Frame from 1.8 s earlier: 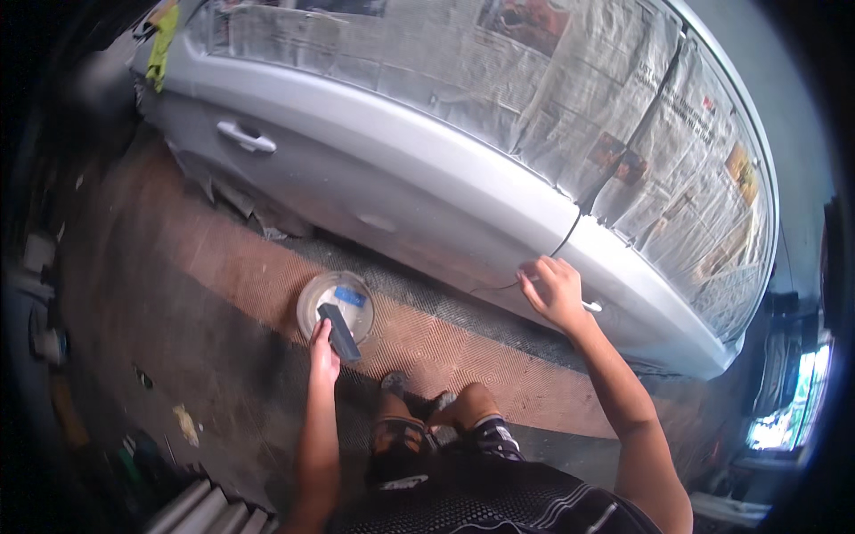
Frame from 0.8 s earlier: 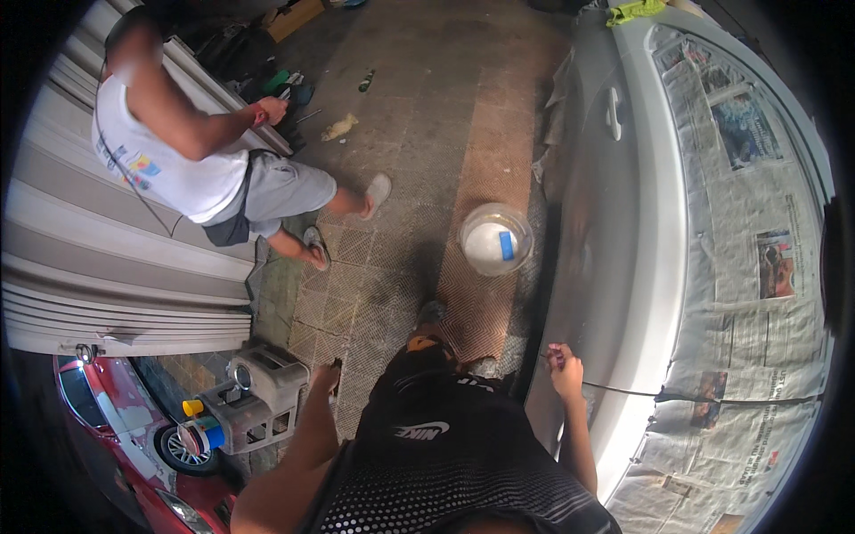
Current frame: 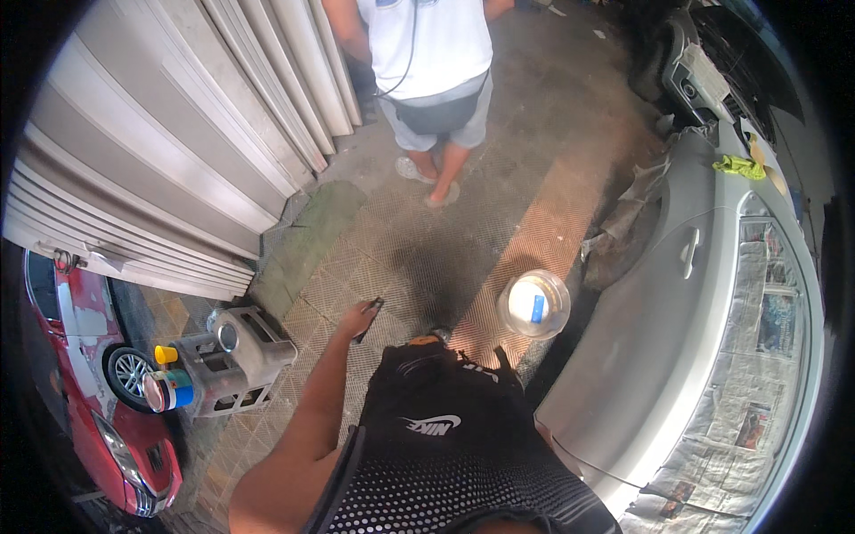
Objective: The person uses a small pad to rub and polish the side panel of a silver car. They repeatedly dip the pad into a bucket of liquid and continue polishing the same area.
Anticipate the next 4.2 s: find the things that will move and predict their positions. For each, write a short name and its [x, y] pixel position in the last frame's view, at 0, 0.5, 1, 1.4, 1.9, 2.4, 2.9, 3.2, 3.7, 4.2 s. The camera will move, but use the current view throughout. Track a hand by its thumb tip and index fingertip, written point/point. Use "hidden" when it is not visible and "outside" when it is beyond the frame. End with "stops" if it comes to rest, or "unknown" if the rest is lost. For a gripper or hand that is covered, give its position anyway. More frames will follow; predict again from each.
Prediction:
black sanding pad: [370, 319] [343, 360] [358, 327] [356, 327] [352, 333] [360, 338] [357, 340] [357, 336] [353, 340] [345, 334]
left hand: [375, 310]/[370, 301] [346, 352]/[343, 350] [366, 320]/[361, 314] [363, 321]/[358, 315] [360, 327]/[356, 324] [367, 333]/[362, 328] [363, 336]/[358, 329] [363, 332]/[357, 325] [361, 334]/[357, 328] [348, 332]/[342, 332]
right hand: [533, 417]/[529, 421] [540, 367]/[539, 368] [523, 414]/[520, 416] [511, 419]/[505, 422] [518, 408]/[516, 409] [521, 414]/[518, 416] [521, 411]/[518, 411] stops

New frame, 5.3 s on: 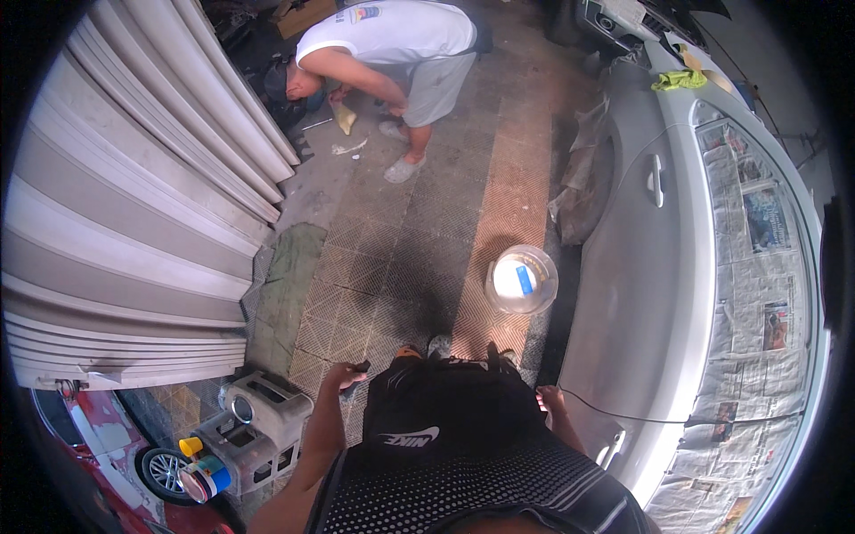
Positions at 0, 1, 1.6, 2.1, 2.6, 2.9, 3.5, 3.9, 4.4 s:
black sanding pad: [357, 378] [342, 357] [360, 366] [378, 358] [386, 360] [399, 308] [496, 289] [493, 284] [513, 262]
left hand: [368, 380]/[356, 370] [345, 349]/[340, 355] [369, 365]/[360, 361] [388, 363]/[379, 354] [399, 357]/[378, 345] [406, 309]/[392, 291] [503, 288]/[491, 276] [496, 287]/[485, 274] [521, 257]/[514, 254]
right hand: [536, 387]/[535, 390] [540, 380]/[538, 384] [539, 401]/[535, 405] [554, 395]/[550, 397] [551, 414]/[545, 417] [544, 415]/[538, 417] [512, 300]/[514, 299] [487, 316]/[489, 314] [527, 261]/[519, 269]

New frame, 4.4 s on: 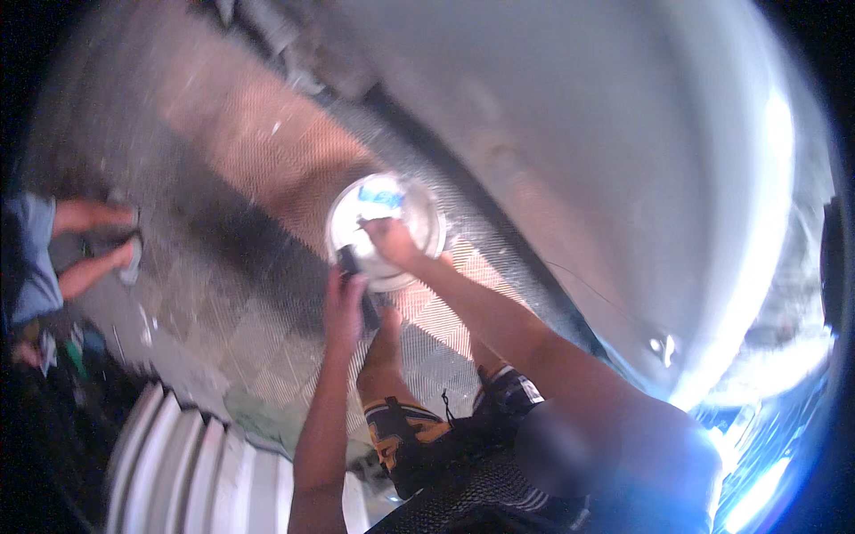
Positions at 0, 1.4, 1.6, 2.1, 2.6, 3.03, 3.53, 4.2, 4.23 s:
black sanding pad: [358, 284] [624, 172] [650, 265] [636, 213] [598, 83] outside [577, 103] [632, 258] [617, 241]
left hand: [357, 275]/[344, 259] [649, 179]/[622, 150] [666, 261]/[658, 242] [655, 222]/[643, 195] [622, 111]/[598, 76] [582, 13]/outside [607, 120]/[573, 93] [659, 286]/[649, 267] [652, 264]/[634, 244]
right hand: [364, 225]/[368, 236] [701, 290]/[702, 266] [698, 290]/[699, 268] [700, 294]/[705, 270] [719, 234]/[717, 201] [714, 242]/[707, 203] [714, 238]/[706, 203] stops

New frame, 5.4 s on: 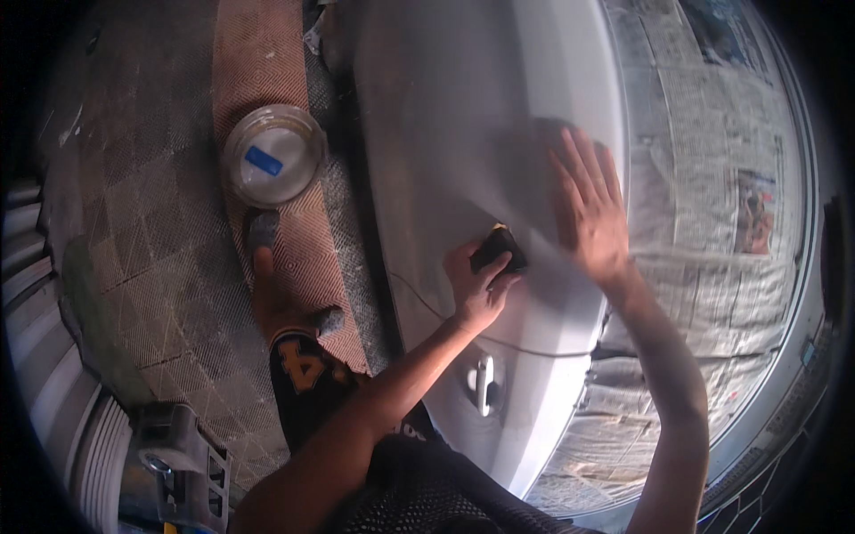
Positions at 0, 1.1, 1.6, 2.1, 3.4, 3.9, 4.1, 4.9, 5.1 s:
black sanding pad: [498, 252] outside outside [442, 8] [468, 166] [488, 212] [442, 173] [477, 289] [407, 198]
left hand: [508, 234]/[495, 213] outside outside [456, 23]/[456, 22] [478, 176]/[477, 174] [496, 231]/[493, 221] [452, 183]/[451, 179] [475, 275]/[467, 268] [421, 199]/[416, 199]
right hand: [561, 191]/[554, 147] [558, 234]/[546, 204] [559, 233]/[545, 209] [557, 235]/[546, 211] [560, 185]/[547, 160] [560, 180]/[543, 152] [564, 180]/[546, 153] [569, 183]/[553, 161] [568, 174]/[548, 154]

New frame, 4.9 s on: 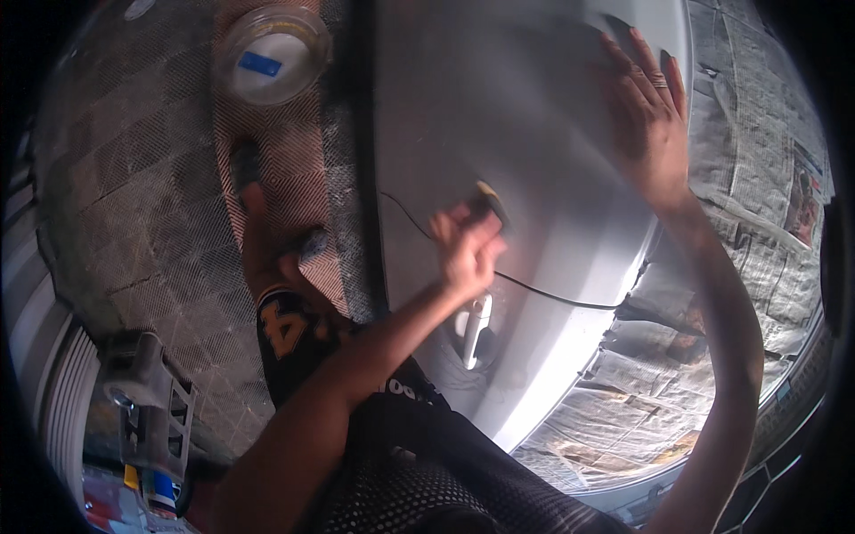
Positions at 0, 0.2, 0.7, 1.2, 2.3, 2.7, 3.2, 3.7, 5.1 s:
black sanding pad: [482, 211] [411, 99] [488, 96] [517, 153] outside outside [403, 2] [430, 73] [457, 179]
left hand: [482, 194]/[473, 185] [427, 101]/[421, 102] [491, 114]/[490, 104] [512, 131]/[507, 119] outside outside [452, 11]/[442, 2] [451, 84]/[447, 85] [455, 173]/[450, 173]
right hand: [613, 94]/[597, 64] [615, 80]/[593, 51] [611, 80]/[599, 60] [611, 96]/[592, 73] [611, 122]/[591, 93] [619, 133]/[599, 107] [616, 82]/[599, 44] [616, 71]/[597, 36] [635, 84]/[610, 57]

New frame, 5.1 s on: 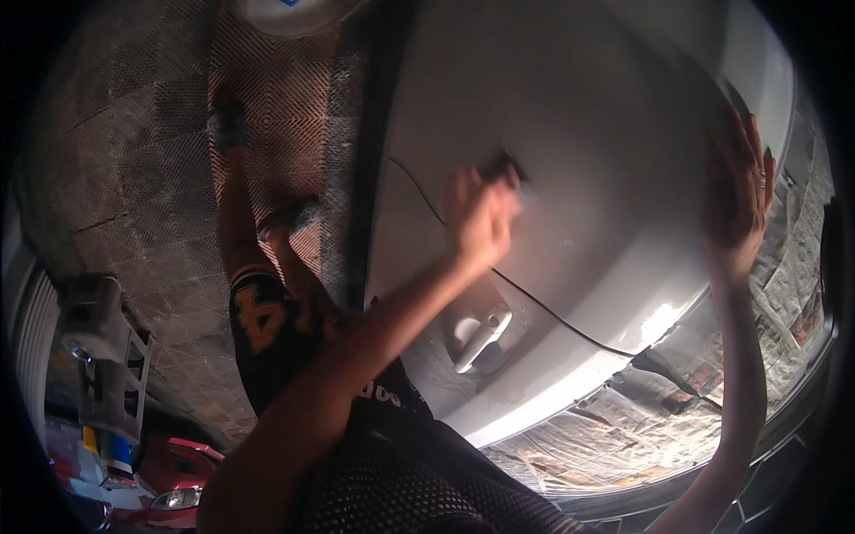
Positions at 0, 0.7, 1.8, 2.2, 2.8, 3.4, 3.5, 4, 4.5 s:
black sanding pad: [500, 176] [508, 167] outside outside [621, 28] hidden hidden outside [630, 24]
left hand: [498, 170]/[493, 168] [509, 179]/[498, 159] outside outside [619, 7]/outside unknown
right hand: [722, 158]/[715, 126] [719, 154]/[707, 122] [723, 161]/[716, 123] [710, 169]/[707, 136] [689, 209]/[692, 174] [690, 207]/[685, 174] [685, 208]/[680, 179] [685, 213]/[675, 185] [695, 216]/[683, 187]

